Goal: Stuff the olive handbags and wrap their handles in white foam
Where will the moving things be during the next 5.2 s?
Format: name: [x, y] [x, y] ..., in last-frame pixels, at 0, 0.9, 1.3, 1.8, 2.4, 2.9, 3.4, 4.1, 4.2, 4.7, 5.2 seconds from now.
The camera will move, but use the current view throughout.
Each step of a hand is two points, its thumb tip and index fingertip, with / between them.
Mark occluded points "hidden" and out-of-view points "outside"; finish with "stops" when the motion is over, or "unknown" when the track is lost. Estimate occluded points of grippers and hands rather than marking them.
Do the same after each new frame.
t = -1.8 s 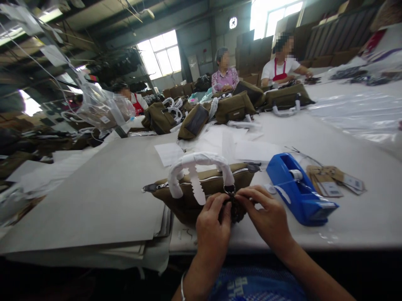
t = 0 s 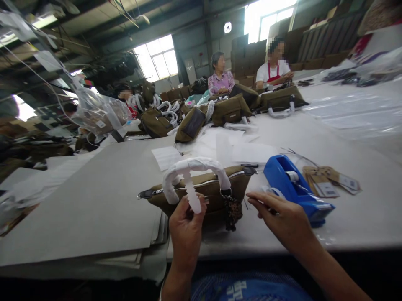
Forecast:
leopard-print bag charm: [233, 210] [236, 212] [237, 216] [237, 215] [236, 215] [235, 217] [232, 210] [232, 209] [233, 209] [229, 201] hidden
white foam sheet: hidden hidden hidden hidden hidden hidden [226, 149] [221, 149] [220, 148] [280, 249] [242, 263]
left hand: [203, 199]/[203, 199] [226, 202]/[228, 198] [237, 208]/[243, 209] [237, 210]/[238, 203] [236, 211]/[238, 208] [234, 213]/[236, 213] [228, 219]/[223, 207] [226, 218]/[221, 206] [225, 219]/[220, 206] [229, 221]/[225, 207] unknown
right hand: [252, 201]/[247, 196] [267, 211]/[261, 203] [249, 207]/[244, 201] [243, 212]/[242, 210] [241, 215]/[239, 210] [239, 217]/[238, 214] [236, 149]/[219, 133] [224, 157]/[219, 162] [229, 145]/[225, 149] [280, 182]/[272, 176] [243, 231]/[232, 222]

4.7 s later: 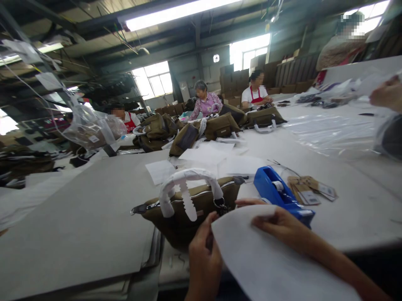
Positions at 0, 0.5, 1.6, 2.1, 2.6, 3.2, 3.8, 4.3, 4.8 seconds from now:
leopard-print bag charm: [223, 212] hidden [231, 217] hidden hidden [229, 221] [232, 225] [234, 223] [233, 222]
white foam sheet: [270, 255] [237, 275] [278, 272] [232, 254] [243, 249] [258, 267] [243, 241] [241, 246] [244, 246]
right hand: [264, 189]/[259, 185] [236, 240]/[226, 232] [285, 234]/[273, 225] [242, 222]/[235, 218] [255, 225]/[248, 231] [244, 224]/[242, 236] [236, 216]/[227, 211] [233, 218]/[224, 204] [232, 219]/[224, 203]

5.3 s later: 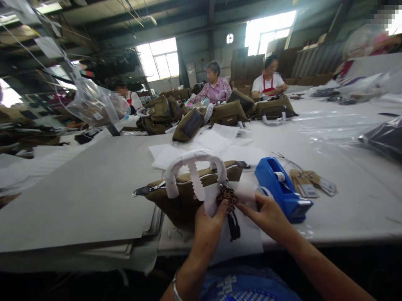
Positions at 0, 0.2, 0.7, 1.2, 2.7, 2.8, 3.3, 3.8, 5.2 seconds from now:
white foam sheet: [237, 222] [239, 225] [234, 222] [219, 215] [215, 222] [216, 221] [215, 219] [216, 218] [215, 222]
left hand: [228, 200]/[226, 195] [227, 199]/[226, 197] [226, 204]/[225, 192] [216, 206]/[211, 187] [222, 205]/[217, 202] [222, 205]/[217, 202] [221, 205]/[217, 202] [222, 204]/[216, 201] [222, 208]/[221, 203]
right hand: [235, 203]/[233, 197] [248, 192]/[236, 196] [231, 197]/[229, 193] [223, 198]/[226, 205] [296, 186]/[294, 182] [299, 187]/[299, 188] [312, 190]/[311, 189] [307, 215]/[305, 217] [220, 197]/[233, 210]

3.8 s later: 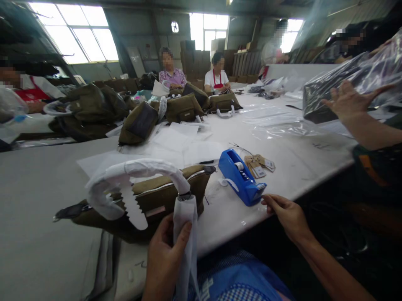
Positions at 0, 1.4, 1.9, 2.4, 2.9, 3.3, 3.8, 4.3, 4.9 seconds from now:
left hand: [191, 221]/[184, 215] [191, 229]/[190, 219] [195, 227]/[192, 216] [194, 221]/[191, 215] [194, 217]/[185, 210] [186, 249]/[190, 237] [192, 259]/[186, 250] [191, 256]/[185, 247] [193, 255]/[186, 247]
right hand: [264, 198]/[262, 199] [187, 213]/[204, 221] [207, 212]/[199, 204] [200, 244]/[197, 233] [195, 267]/[193, 258] [192, 257]/[195, 255] [250, 178]/[250, 175] [258, 174]/[254, 172] [263, 197]/[263, 199]

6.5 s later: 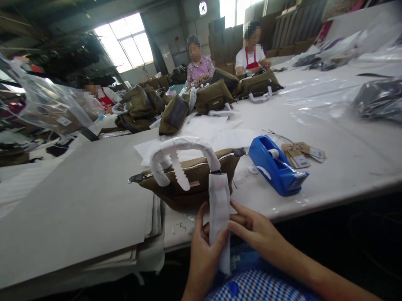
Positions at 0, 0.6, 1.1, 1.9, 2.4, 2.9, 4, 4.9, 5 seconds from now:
olive handbag with wrapped handles: [187, 181] [187, 181] [187, 181] [187, 181] [187, 181] [187, 181] [187, 181] [200, 187] [198, 186]
white foam sheet: [219, 217] [243, 198] [231, 170] stops
brown hang tag with white label: [312, 151] [312, 151] [312, 147] [324, 138] [307, 144] [302, 151] [284, 230] [224, 213] [226, 211]
left hand: [227, 225]/[206, 204] [195, 219]/[191, 209] [280, 198]/[285, 202] [308, 132]/[318, 127] unknown
right hand: [227, 220]/[221, 205] [247, 195]/[244, 184] [308, 151]/[306, 141] [321, 134]/[314, 134] [299, 132]/[295, 131] [277, 130]/[280, 135] [269, 208]/[261, 213] [188, 191]/[191, 196] [191, 189]/[194, 194]

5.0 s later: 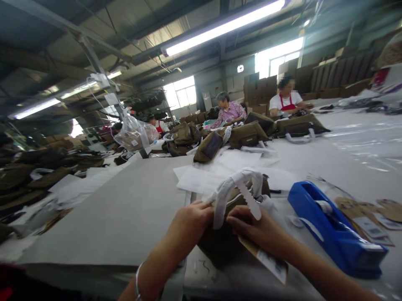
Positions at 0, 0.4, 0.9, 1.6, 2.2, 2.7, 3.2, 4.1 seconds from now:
olive handbag with wrapped handles: [231, 220] [227, 220] [233, 220] [231, 209] [231, 209] [231, 209] [231, 209] [227, 224]
white foam sheet: [273, 211] [273, 211] [273, 211] [273, 211] [273, 211] [273, 211] [273, 211] [285, 232]
brown hang tag with white label: [264, 256] [251, 257] [239, 238] [232, 241] [235, 235] [235, 235] [235, 237] [227, 250]
left hand: [211, 215]/[219, 219] [184, 219]/[190, 216] [194, 221]/[192, 225] [226, 226]/[233, 215] [227, 225]/[231, 224] [225, 228]/[231, 229] [227, 228]/[231, 228] [199, 216]/[191, 211]
right hand: [227, 220]/[229, 227] [238, 236]/[237, 232] [244, 230]/[235, 230] [231, 225]/[232, 222] [234, 222]/[234, 220] [235, 223]/[233, 221] [239, 221]/[233, 226] [263, 198]/[263, 177]

